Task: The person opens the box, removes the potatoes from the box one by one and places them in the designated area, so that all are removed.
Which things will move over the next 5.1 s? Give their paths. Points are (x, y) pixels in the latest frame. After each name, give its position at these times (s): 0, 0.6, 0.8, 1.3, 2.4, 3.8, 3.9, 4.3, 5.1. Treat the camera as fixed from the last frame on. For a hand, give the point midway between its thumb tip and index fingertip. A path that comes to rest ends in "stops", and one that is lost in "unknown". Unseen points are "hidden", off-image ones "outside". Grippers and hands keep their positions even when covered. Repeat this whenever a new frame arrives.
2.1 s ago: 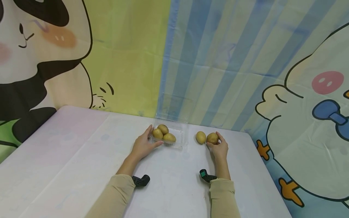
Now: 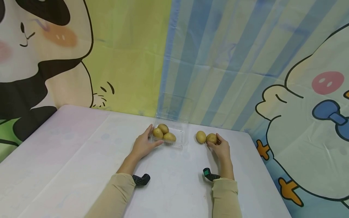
right hand: (212, 139) (213, 138) (213, 137) (213, 137) (213, 138) (197, 125) (193, 125) (178, 128) (170, 132)

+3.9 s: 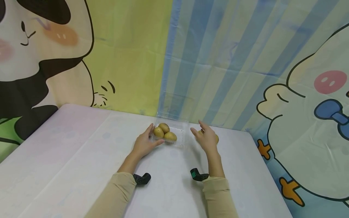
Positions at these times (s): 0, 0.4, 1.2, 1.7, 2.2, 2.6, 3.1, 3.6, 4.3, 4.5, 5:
right hand: (194, 124) (179, 128) (171, 132) (172, 130) (170, 133) (169, 133) (169, 134) (169, 134) (171, 133) stops

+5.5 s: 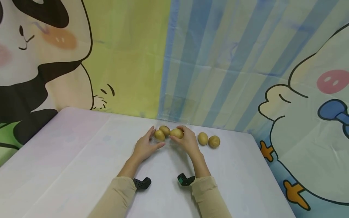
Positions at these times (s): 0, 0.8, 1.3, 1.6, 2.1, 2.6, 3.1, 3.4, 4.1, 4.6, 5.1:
oval yellow potato: (177, 134) (186, 134) (196, 133) (203, 133) (213, 133) (221, 134) (226, 137) (228, 140) (228, 144) stops
right hand: (172, 132) (181, 132) (192, 131) (199, 131) (210, 131) (218, 131) (225, 134) (227, 138) (228, 142) (229, 145) (226, 144)

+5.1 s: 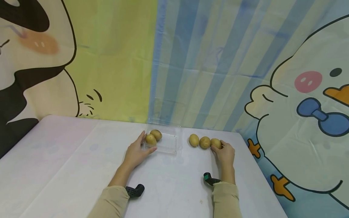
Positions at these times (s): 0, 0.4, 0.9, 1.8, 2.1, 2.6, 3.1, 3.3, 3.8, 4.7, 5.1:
right hand: (216, 144) (217, 143) (218, 140) (172, 129) (164, 131) (158, 131) (157, 133) (158, 133) (157, 136) (158, 134) (159, 130)

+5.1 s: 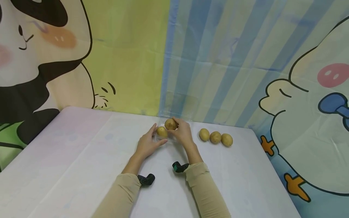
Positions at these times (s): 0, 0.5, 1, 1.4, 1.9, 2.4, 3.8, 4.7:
brownish potato with a dark spot: (171, 125) (177, 122) (182, 121) (186, 123) (193, 123) (201, 125) (233, 131) (239, 139)
right hand: (169, 124) (175, 121) (180, 120) (184, 122) (190, 122) (197, 125) (233, 130) (240, 137)

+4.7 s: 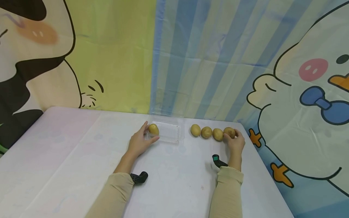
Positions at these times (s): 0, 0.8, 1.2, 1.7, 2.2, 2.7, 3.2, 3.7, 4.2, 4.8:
right hand: (230, 132) (229, 135) (229, 135) (230, 134) (229, 116) (171, 116) (156, 125) (153, 128) stops

